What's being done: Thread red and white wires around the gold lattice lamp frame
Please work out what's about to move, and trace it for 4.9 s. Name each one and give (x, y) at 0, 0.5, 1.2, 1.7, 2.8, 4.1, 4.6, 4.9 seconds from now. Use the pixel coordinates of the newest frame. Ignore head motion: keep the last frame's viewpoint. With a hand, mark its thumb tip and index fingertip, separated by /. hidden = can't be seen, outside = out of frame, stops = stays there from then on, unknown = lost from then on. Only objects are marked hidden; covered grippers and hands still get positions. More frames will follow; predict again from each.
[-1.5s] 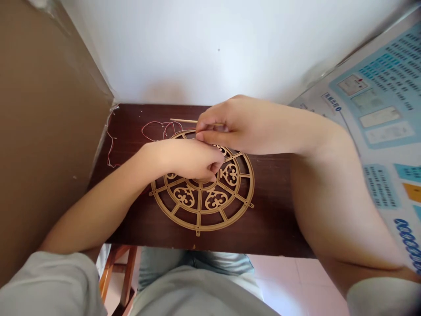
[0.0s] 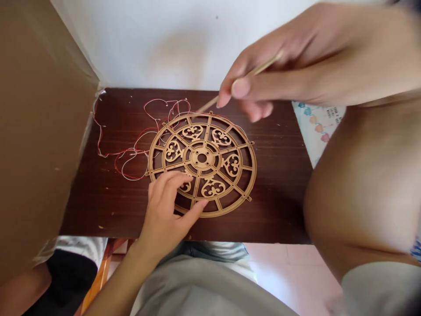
thin wooden stick: (234, 88) (218, 148) (211, 153) (210, 152) (211, 150) (212, 147) (211, 135) (206, 123)
left hand: (198, 195)/(192, 180) (203, 204)/(201, 182) (210, 213)/(203, 185) (193, 224)/(198, 211) (190, 190)/(192, 189) (141, 238)/(151, 260) unknown
right hand: (228, 98)/(218, 112) (192, 143)/(212, 156) (177, 150)/(207, 153) (183, 141)/(203, 149) (188, 138)/(207, 143) (190, 134)/(200, 139) (190, 120)/(203, 138) (184, 112)/(199, 137)

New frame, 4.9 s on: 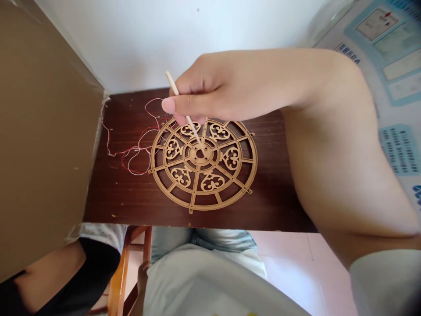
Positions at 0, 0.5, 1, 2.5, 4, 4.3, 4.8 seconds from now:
thin wooden stick: (187, 116) (183, 123) (184, 131) (213, 125) (214, 89) (211, 93) (203, 98)
right hand: (163, 108)/(185, 130) (170, 133)/(203, 143) (176, 144)/(199, 153) (187, 99)/(211, 107) (182, 116)/(210, 130) (180, 123)/(210, 133) (179, 121)/(206, 134)

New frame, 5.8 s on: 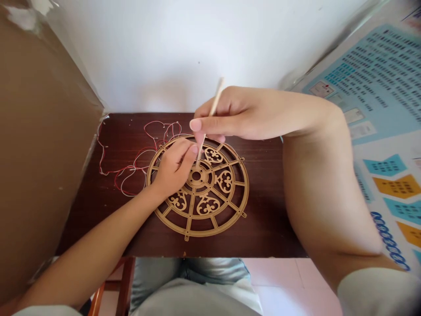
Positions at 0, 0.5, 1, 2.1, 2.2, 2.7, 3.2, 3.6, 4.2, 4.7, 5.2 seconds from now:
gold lattice lamp frame: (196, 179) (196, 179) (196, 179) (196, 179) (196, 179) (196, 179) (196, 179) (195, 180) (204, 202) (205, 202) (210, 212)
thin wooden stick: (209, 121) (200, 125) (200, 130) (202, 146) (200, 147) (225, 123) (220, 121) (206, 126) (225, 125) (230, 123) (223, 127)
red and white wires: (133, 168) (133, 168) (133, 168) (133, 168) (133, 168) (133, 168) (133, 168) (133, 168) (168, 143) (165, 150) (123, 167)
left hand: (197, 146)/(200, 158) (200, 152)/(204, 155) (201, 155)/(200, 160) (187, 140)/(189, 149) (185, 138)/(187, 145) (167, 143)/(168, 142) (157, 139)/(162, 141) (154, 135)/(162, 136) (166, 126)/(176, 125) (155, 113)/(184, 130) (192, 141)/(197, 157)
right hand: (186, 134)/(206, 147) (181, 117)/(197, 124) (182, 115)/(203, 126) (185, 150)/(217, 143) (182, 151)/(212, 148) (179, 94)/(222, 118) (204, 135)/(211, 134) (195, 144)/(199, 136) (211, 157)/(219, 142) (210, 151)/(204, 146) (208, 158)/(201, 155)

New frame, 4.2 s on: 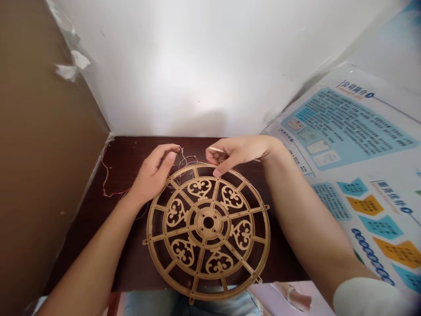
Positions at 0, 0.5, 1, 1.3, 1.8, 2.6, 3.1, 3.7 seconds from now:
gold lattice lamp frame: (209, 224) (211, 224) (216, 233) (216, 229) (221, 221) (214, 211) (215, 207) (225, 213)
thin wooden stick: (222, 152) (227, 152) (221, 155) (225, 154) (234, 149) (226, 151) (224, 148) (235, 146)
red and white wires: (172, 167) (171, 173) (130, 190) (132, 190) (133, 189) (147, 203) stops
left hand: (171, 152)/(180, 150) (164, 142)/(186, 155) (195, 166)/(198, 179) (196, 176)/(191, 187) (187, 166)/(175, 181) (182, 163)/(167, 177) (178, 160)/(180, 162) (182, 162)/(184, 181)
right hand: (212, 181)/(217, 166) (211, 175)/(205, 170) (210, 182)/(203, 178) (213, 178)/(205, 174) (218, 171)/(211, 168) (212, 168)/(210, 166) (210, 165)/(207, 163) (216, 165)/(210, 163)

